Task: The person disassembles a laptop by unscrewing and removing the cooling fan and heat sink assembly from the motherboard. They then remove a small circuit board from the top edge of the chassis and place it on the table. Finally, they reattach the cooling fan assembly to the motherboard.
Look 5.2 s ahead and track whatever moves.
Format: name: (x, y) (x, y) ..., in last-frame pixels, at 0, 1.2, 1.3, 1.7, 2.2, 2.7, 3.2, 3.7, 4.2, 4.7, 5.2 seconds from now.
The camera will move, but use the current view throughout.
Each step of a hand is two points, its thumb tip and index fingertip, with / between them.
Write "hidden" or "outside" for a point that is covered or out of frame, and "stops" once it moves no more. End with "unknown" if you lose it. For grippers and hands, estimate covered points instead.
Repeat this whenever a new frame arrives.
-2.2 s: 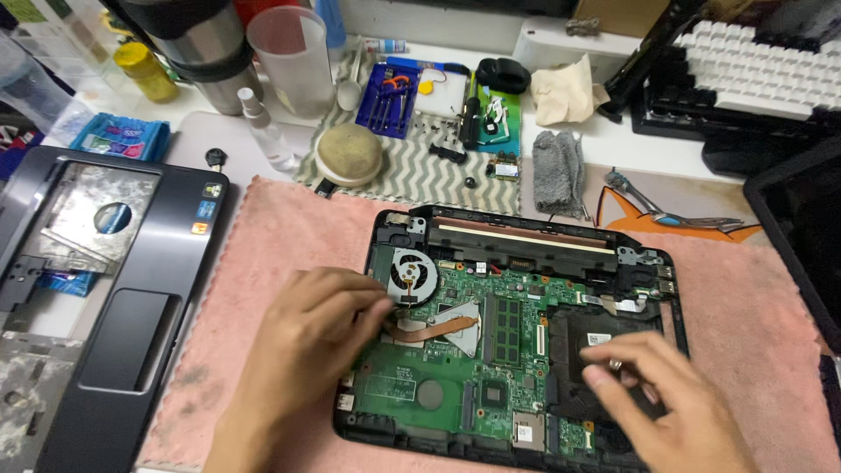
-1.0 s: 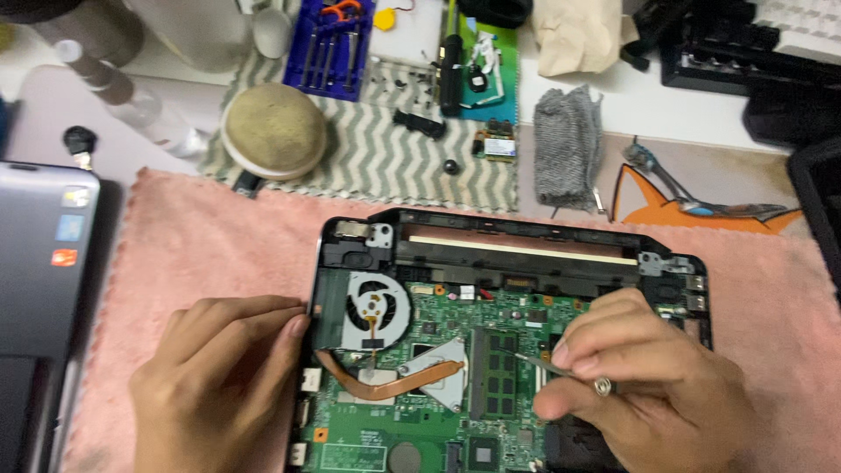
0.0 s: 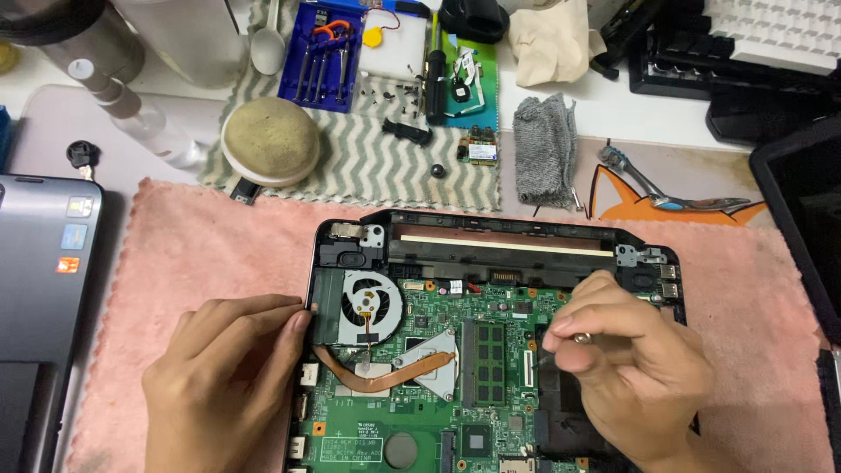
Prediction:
small silver precision screwdriver: (565, 346) (612, 435) (604, 435) (591, 439) (583, 448) (559, 416) (577, 434) (571, 426) (568, 421) (580, 428) (567, 416)
right hand: (563, 358)/(560, 331) (578, 422)/(591, 421) (570, 426)/(583, 417) (554, 433)/(580, 419) (565, 433)/(546, 427) (563, 421)/(564, 408) (565, 441)/(611, 443) (562, 444)/(595, 425) (568, 417)/(588, 427) (556, 427)/(590, 421) (595, 419)/(575, 400)

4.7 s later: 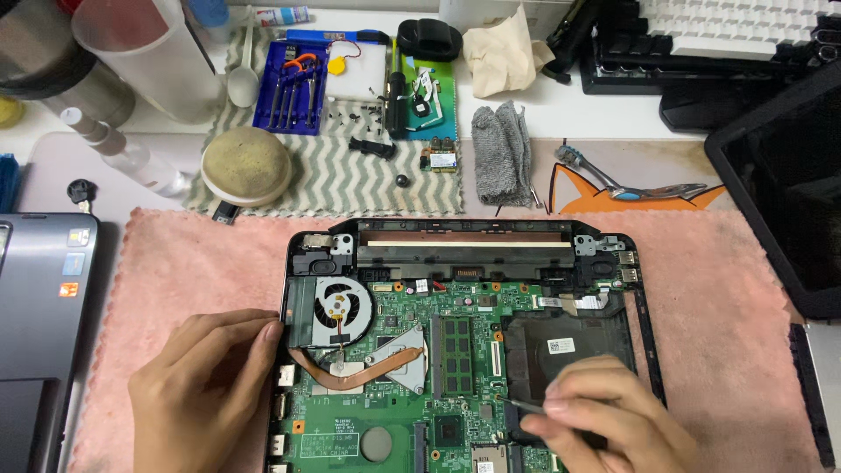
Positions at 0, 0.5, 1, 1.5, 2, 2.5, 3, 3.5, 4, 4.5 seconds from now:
small silver precision screwdriver: (541, 411) (524, 399) (527, 410) (533, 415) (525, 424) (522, 416) (522, 414) (518, 416) (521, 421) (570, 406)
left hand: (272, 328)/(277, 333) (273, 327)/(277, 332) (285, 343)/(288, 333) (510, 445)/(485, 377) (518, 461)/(498, 369) (512, 448)/(499, 375) (505, 439)/(493, 388) (511, 450)/(499, 389) (495, 413)/(496, 395) (472, 388)/(471, 378)
right hand: (521, 413)/(549, 403) (550, 399)/(530, 382) (543, 408)/(537, 387) (552, 415)/(536, 390) (541, 424)/(531, 397) (539, 414)/(532, 390) (544, 414)/(534, 385) (529, 413)/(528, 398) (538, 420)/(543, 409) (584, 408)/(591, 398)

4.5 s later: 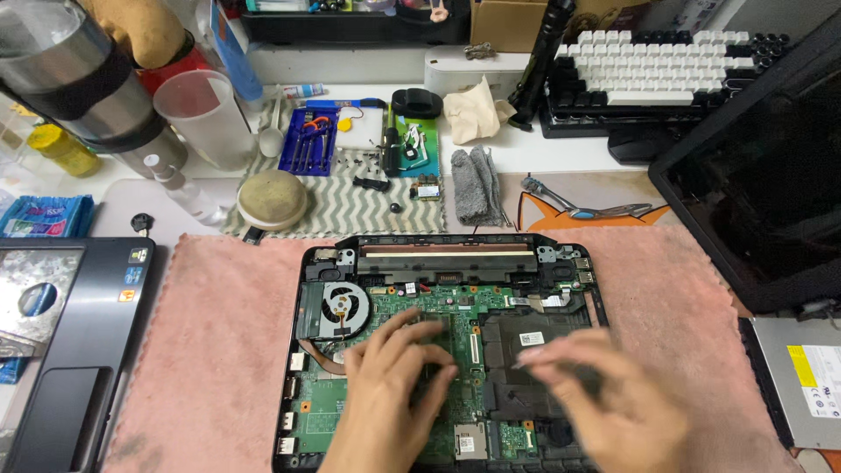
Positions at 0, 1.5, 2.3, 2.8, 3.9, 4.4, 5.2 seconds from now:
small silver precision screwdriver: (522, 364) (525, 265) (512, 272) (509, 266) (514, 267) (509, 268) (519, 265)
left hand: (452, 371)/(451, 363) (456, 394)/(459, 389) (459, 353)/(450, 370) (460, 361)/(450, 366) stops
right hand: (534, 366)/(536, 354) (510, 274)/(520, 249) (509, 279)/(510, 261) (519, 268)/(505, 246) (503, 277)/(508, 252) (522, 273)/(502, 243) (515, 272)/(513, 248)

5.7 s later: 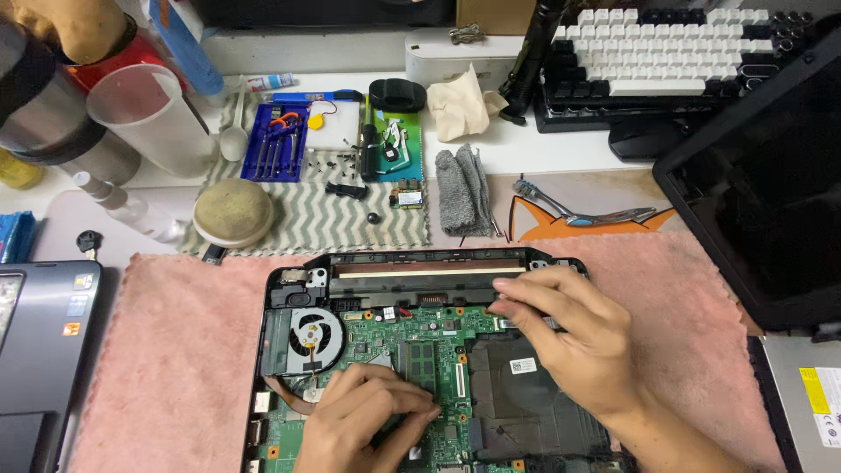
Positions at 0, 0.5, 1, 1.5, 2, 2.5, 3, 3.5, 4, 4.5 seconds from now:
small silver precision screwdriver: (501, 300) (499, 294) (499, 296) (499, 296) (506, 297) (514, 293) (508, 297) (513, 296) (536, 306) (548, 326)
left hand: (437, 404)/(426, 408) (436, 403)/(428, 405) (429, 399)/(433, 390) (422, 391)/(431, 383) (427, 397)/(433, 384) (428, 398)/(432, 387) (429, 398)/(430, 394) (435, 406)/(429, 405) (472, 409)/(453, 408) (479, 385)/(464, 386)
right hand: (496, 303)/(502, 285) (498, 300)/(493, 271) (509, 297)/(498, 263) (516, 291)/(505, 258) (514, 294)/(506, 269) (512, 299)/(506, 267) (509, 296)/(504, 266) (525, 297)/(516, 260) (544, 309)/(550, 256) (565, 322)/(590, 273)

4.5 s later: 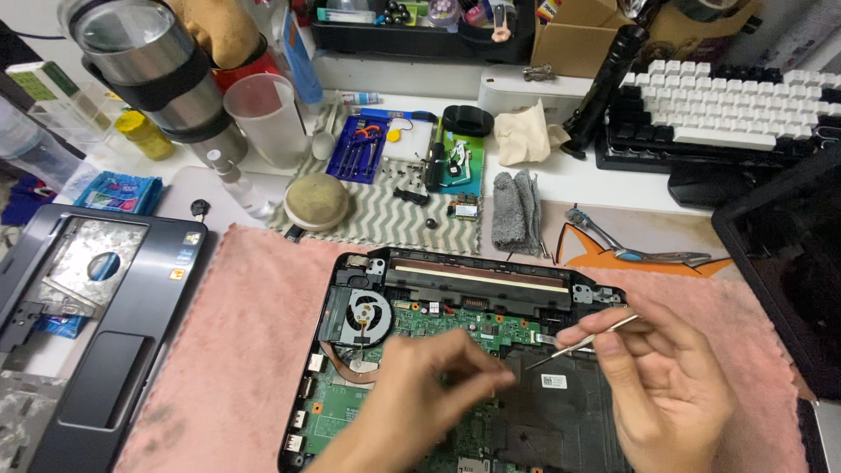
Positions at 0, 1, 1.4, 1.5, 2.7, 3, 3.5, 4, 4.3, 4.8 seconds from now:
small silver precision screwdriver: (585, 342) (642, 312) (646, 286) (634, 286) (689, 293) outside outside (684, 310) (674, 279) (637, 303)
left hand: (512, 382)/(498, 381) (388, 178)/(401, 161) (423, 264)/(430, 253) (427, 271)/(434, 258) (534, 357)/(540, 332) (545, 361)/(542, 330) (552, 365)/(533, 328) (554, 368)/(536, 333) (555, 365)/(540, 320) (560, 357)/(545, 319)
right hand: (602, 340)/(632, 298) (638, 306)/(672, 270) (640, 293)/(633, 289) (633, 291)/(623, 286) (688, 300)/(682, 290) outside/(785, 470) outside (678, 325)/(675, 323) (657, 275)/(644, 275) (617, 301)/(622, 298)

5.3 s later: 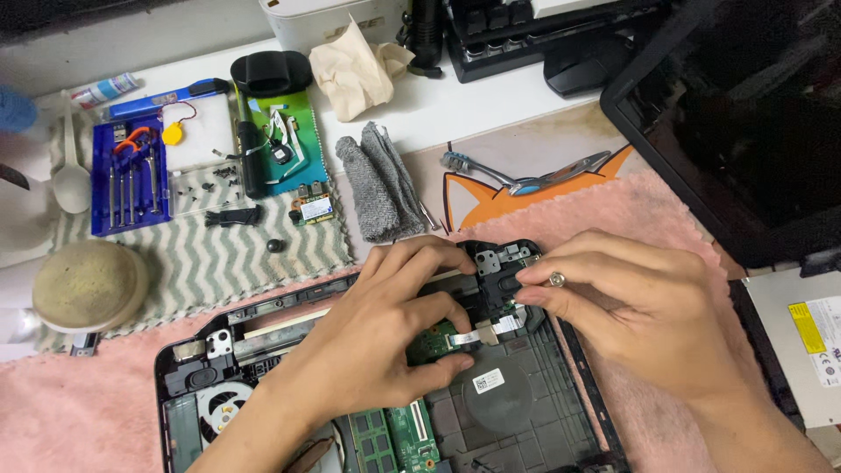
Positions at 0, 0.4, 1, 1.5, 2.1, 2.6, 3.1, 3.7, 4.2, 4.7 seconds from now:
small silver precision screwdriver: (547, 284) (547, 284) (545, 282) (521, 281) (515, 280) (522, 285) (544, 265) (524, 275) (532, 269) (520, 286)
left hand: (472, 365)/(462, 333) (475, 349)/(457, 331) (478, 338)/(460, 334) (479, 336)/(460, 329) (478, 329)/(468, 318) (473, 325)/(456, 315) stops
right hand: (523, 290)/(525, 282) (523, 293)/(529, 278) (523, 290)/(521, 285) (512, 286)/(522, 265) (505, 285)/(511, 268) (530, 281)/(498, 265) (510, 274)/(522, 231) (519, 280)/(498, 247) (536, 272)/(508, 251) (534, 281)/(510, 266)

